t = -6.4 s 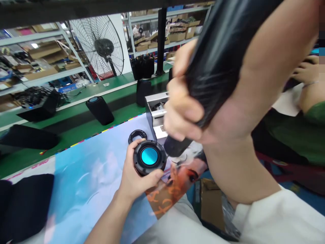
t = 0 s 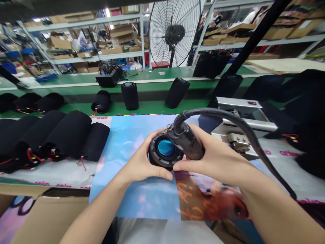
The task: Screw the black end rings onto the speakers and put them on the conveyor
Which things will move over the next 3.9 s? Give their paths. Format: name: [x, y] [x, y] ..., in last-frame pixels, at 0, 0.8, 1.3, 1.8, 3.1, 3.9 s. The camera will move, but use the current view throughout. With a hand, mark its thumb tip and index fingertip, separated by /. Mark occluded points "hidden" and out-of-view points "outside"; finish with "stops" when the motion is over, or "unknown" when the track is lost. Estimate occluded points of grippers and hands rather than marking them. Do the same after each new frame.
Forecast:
black corded electric screwdriver: [187, 140] [183, 140] [194, 145] outside [308, 144] [232, 164]
black speaker with blue end: [166, 150] [166, 152] [167, 155] [165, 156] [191, 161] [193, 159]
black plastic end ring: [166, 149] [166, 149] [167, 155] [172, 155] [201, 160] [197, 158]
left hand: [179, 183]/[167, 130] [185, 179]/[156, 125] [187, 175]/[165, 136] [188, 172]/[170, 137] [218, 197]/[193, 140] [208, 185]/[209, 144]
right hand: [173, 162]/[170, 135] [170, 160]/[168, 136] [178, 146]/[182, 128] unknown

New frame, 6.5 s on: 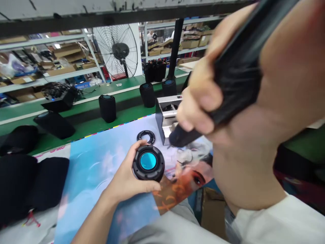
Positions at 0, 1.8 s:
black speaker with blue end: [148, 163] [163, 153]
black plastic end ring: [149, 162] [163, 153]
left hand: [162, 185]/[146, 144] [177, 172]/[162, 138]

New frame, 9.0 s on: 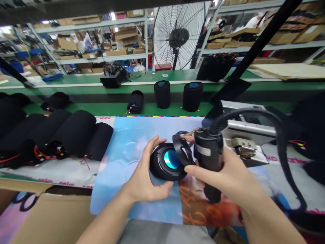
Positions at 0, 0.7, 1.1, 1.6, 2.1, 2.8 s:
black corded electric screwdriver: [209, 157] [183, 158] [186, 148] [185, 150] [176, 153] outside
black speaker with blue end: [168, 162] [159, 159] [167, 155] [168, 153] [161, 157] [171, 156]
black plastic end ring: [183, 152] [160, 155] [162, 155] [163, 151] [161, 155] [189, 155]
left hand: [172, 184]/[159, 138] [168, 181]/[159, 139] [171, 182]/[161, 135] [173, 179]/[164, 135] [175, 181]/[164, 139] [200, 171]/[188, 137]
right hand: [182, 164]/[184, 140] [166, 168]/[160, 142] [168, 169]/[170, 139] [167, 163]/[168, 140] [169, 168]/[163, 143] unknown

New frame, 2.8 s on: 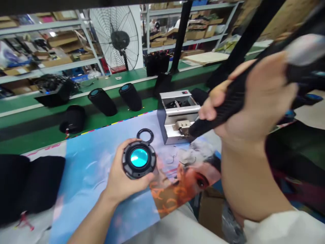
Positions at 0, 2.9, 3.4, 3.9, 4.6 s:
black corded electric screwdriver: [239, 95] hidden hidden hidden [283, 50]
black speaker with blue end: [139, 159] [163, 148] [157, 154] [162, 149] [165, 151]
black plastic end ring: [139, 159] [164, 147] [157, 154] [163, 147] [165, 149]
left hand: [152, 169]/[135, 141] [180, 162]/[162, 133] [177, 160]/[166, 143] [178, 164]/[163, 137] [180, 167]/[161, 134]

